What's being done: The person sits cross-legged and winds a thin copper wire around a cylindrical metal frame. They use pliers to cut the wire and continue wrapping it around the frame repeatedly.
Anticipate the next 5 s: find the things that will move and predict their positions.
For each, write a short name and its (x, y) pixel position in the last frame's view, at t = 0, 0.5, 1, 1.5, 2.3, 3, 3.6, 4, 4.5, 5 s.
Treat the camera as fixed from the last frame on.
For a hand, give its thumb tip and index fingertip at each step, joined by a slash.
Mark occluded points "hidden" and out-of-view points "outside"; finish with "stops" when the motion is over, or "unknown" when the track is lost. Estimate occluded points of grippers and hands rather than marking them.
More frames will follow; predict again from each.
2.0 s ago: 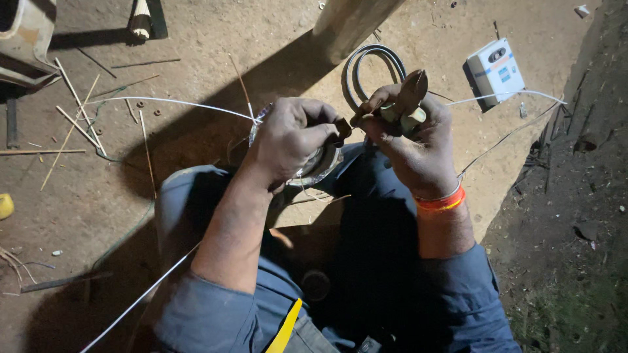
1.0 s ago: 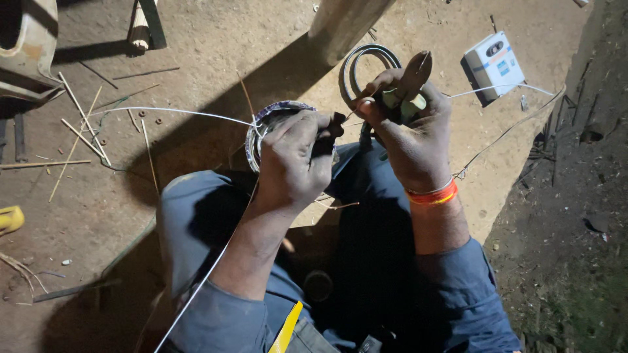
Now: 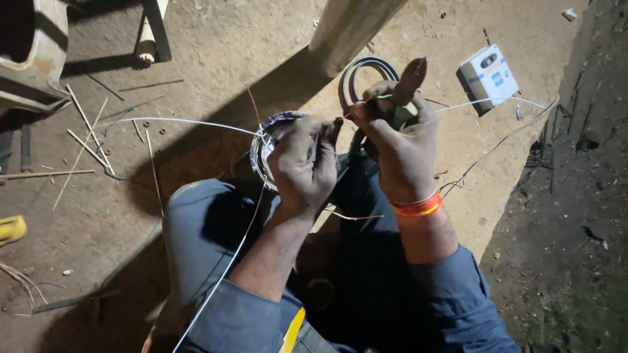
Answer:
green-handled pliers: (404, 92) (397, 92) (399, 91) (400, 91) (402, 90) (383, 94) (404, 91) (447, 92) (361, 119) (358, 125)
white insulated wire with copper end: (455, 107) (457, 106) (461, 106) (461, 109) (461, 105) (480, 99) (460, 101) (484, 96) (428, 108) (420, 107)
left hand: (330, 127)/(331, 116) (334, 132)/(335, 127) (323, 128)/(330, 121) (323, 125)/(323, 123) (335, 141)/(335, 133) (344, 177)/(343, 172) (335, 131)/(334, 131) (340, 128)/(348, 116) (335, 114)/(339, 109) (338, 120)/(338, 120)
right hand: (361, 113)/(371, 95) (357, 109)/(366, 94) (357, 106)/(368, 94) (357, 105)/(365, 98) (359, 106)/(365, 95) (348, 109)/(356, 94) (360, 111)/(370, 94) (390, 100)/(403, 82) (360, 141)/(369, 125) (360, 138)/(365, 121)

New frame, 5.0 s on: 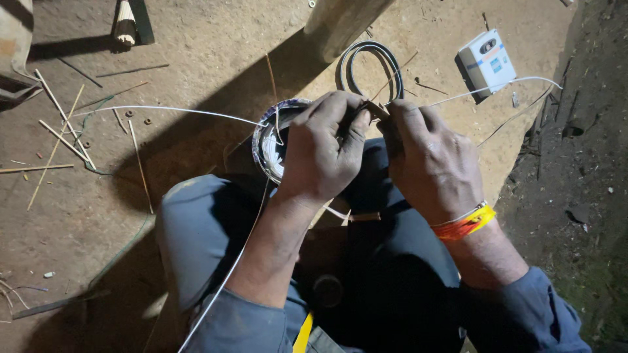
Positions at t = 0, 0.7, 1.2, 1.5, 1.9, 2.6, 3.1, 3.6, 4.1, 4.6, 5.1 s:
green-handled pliers: (383, 116) (386, 121) (402, 111) (476, 90) (420, 103) (438, 99) (384, 129) (385, 124) (435, 100) (405, 121) (388, 140)
white insulated wire with copper end: (457, 96) (467, 96) (476, 96) (532, 89) (486, 105) (497, 92) (460, 109) (475, 97) (492, 96) (481, 103) (469, 105)
left hand: (365, 109)/(364, 110) (385, 129)/(365, 127) (388, 123)/(342, 151) (380, 128)/(342, 145) (362, 125)/(360, 132) (356, 133)/(361, 125) (362, 125)/(359, 124) (384, 128)/(369, 129) (385, 129)/(336, 157) (369, 141)/(358, 146) (366, 131)/(366, 130)
right hand: (385, 129)/(391, 110) (393, 143)/(389, 113) (412, 118)/(410, 109) (446, 96)/(440, 87) (391, 120)/(390, 107) (409, 114)/(408, 103) (385, 152)/(391, 129) (390, 157)/(390, 118) (424, 108)/(426, 98) (386, 136)/(395, 136) (390, 163)/(398, 154)

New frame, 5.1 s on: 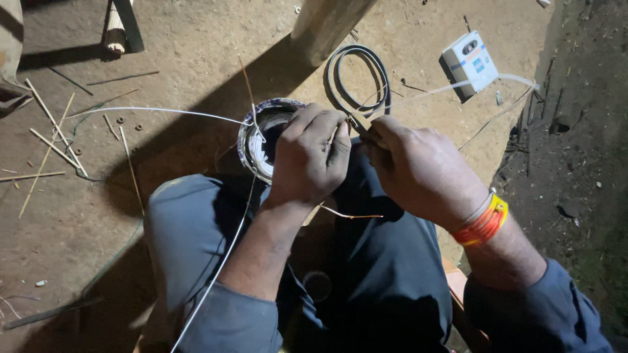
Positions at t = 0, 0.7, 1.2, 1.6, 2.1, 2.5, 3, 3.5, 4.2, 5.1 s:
green-handled pliers: (365, 130) (365, 131) (373, 132) (433, 105) (406, 108) (400, 133) (361, 186) (417, 130) (414, 126) (393, 115)
white insulated wire with copper end: (434, 91) (436, 91) (448, 94) (455, 82) (461, 92) (440, 92) (397, 103) (445, 92) (448, 94) (387, 126)
left hand: (343, 122)/(343, 121) (351, 136)/(344, 137) (365, 138)/(345, 146) (372, 136)/(325, 153) (345, 130)/(351, 129) (323, 111)/(331, 121) (274, 77)/(281, 96) (338, 128)/(339, 102) (323, 108)/(336, 109) (343, 132)/(349, 119)
right hand: (367, 153)/(376, 143) (370, 147)/(387, 146) (379, 152)/(392, 147) (410, 109)/(407, 109) (380, 120)/(376, 114) (365, 128)/(385, 137) (342, 151)/(343, 153) (377, 123)/(385, 119) (374, 119)/(384, 124) (395, 144)/(388, 125)

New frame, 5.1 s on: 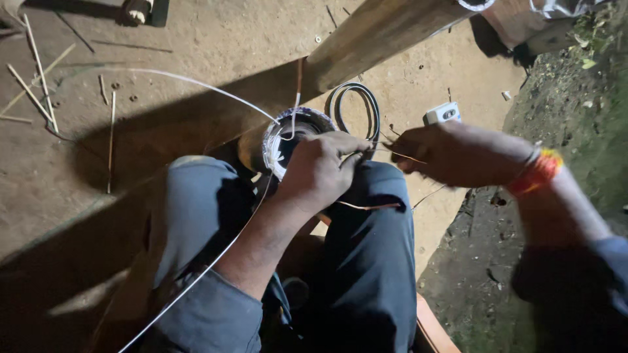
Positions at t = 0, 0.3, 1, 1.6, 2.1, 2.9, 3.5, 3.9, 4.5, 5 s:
green-handled pliers: (400, 149) (405, 145) (411, 146) (398, 142) (472, 263) hidden hidden hidden hidden outside
white insulated wire with copper end: (402, 155) (396, 146) (395, 137) (390, 138) (437, 137) (490, 140) (445, 118) (448, 120) (458, 120) (449, 118)
left hand: (361, 152)/(368, 143) (367, 165)/(368, 155) (369, 158)/(378, 150) (380, 150)/(368, 153) (375, 149)/(371, 143) (344, 194)/(345, 169) (325, 129)/(319, 118) (315, 119)/(312, 108) (317, 132)/(319, 122) (339, 144)/(341, 142)
right hand: (399, 173)/(393, 157) (434, 164)/(423, 151) (442, 162)/(453, 162) (430, 161)/(421, 139) (408, 220)/(409, 203) (376, 283)/(372, 275) (321, 117)/(322, 81) (326, 116)/(325, 102) (360, 110)/(356, 94) outside

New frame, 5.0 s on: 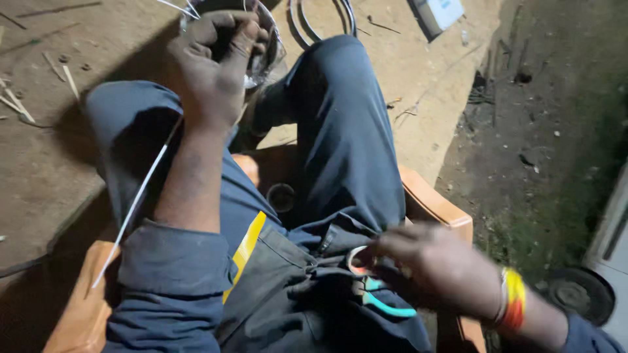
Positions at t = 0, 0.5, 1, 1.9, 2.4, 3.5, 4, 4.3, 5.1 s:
green-handled pliers: (381, 296) (393, 257) (285, 17) (282, 11) (290, 22) (292, 18) outside (405, 45) (278, 23)
left hand: (253, 26)/(255, 23) (255, 15)/(261, 10) (261, 11)/(265, 5) (283, 20)/(269, 18) (294, 29)/(273, 48) (298, 17)/(268, 57) (273, 10)/(236, 65) (275, 12)/(242, 43) (246, 22)/(255, 19)
right hand: (384, 271)/(372, 252) (407, 270)/(381, 239) (306, 51)/(297, 13) (314, 47)/(295, 6) (322, 63)/(299, 18) (319, 45)/(301, 6) outside (398, 64)/(400, 43) (304, 59)/(283, 11)

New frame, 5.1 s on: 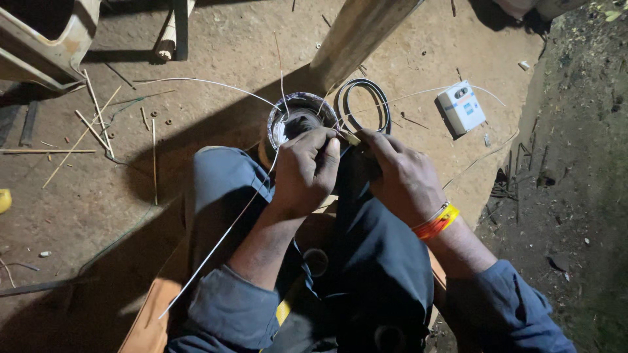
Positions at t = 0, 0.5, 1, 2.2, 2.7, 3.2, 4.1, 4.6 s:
green-handled pliers: (357, 143) (364, 145) (482, 151) (342, 112) (335, 114) (334, 116) (329, 108) (326, 105)
left hand: (335, 140)/(340, 138) (361, 147)/(344, 157) (368, 153)/(336, 168) (316, 106)/(319, 103) (315, 123)/(321, 110) (326, 121)/(325, 111) (329, 112)/(311, 125) (329, 109)/(305, 134)
right hand: (368, 165)/(359, 134) (380, 164)/(373, 136) (472, 157)/(473, 143) (350, 128)/(346, 104) (345, 123)/(337, 99) (347, 127)/(338, 102) (336, 134)/(328, 107) (339, 128)/(331, 100)

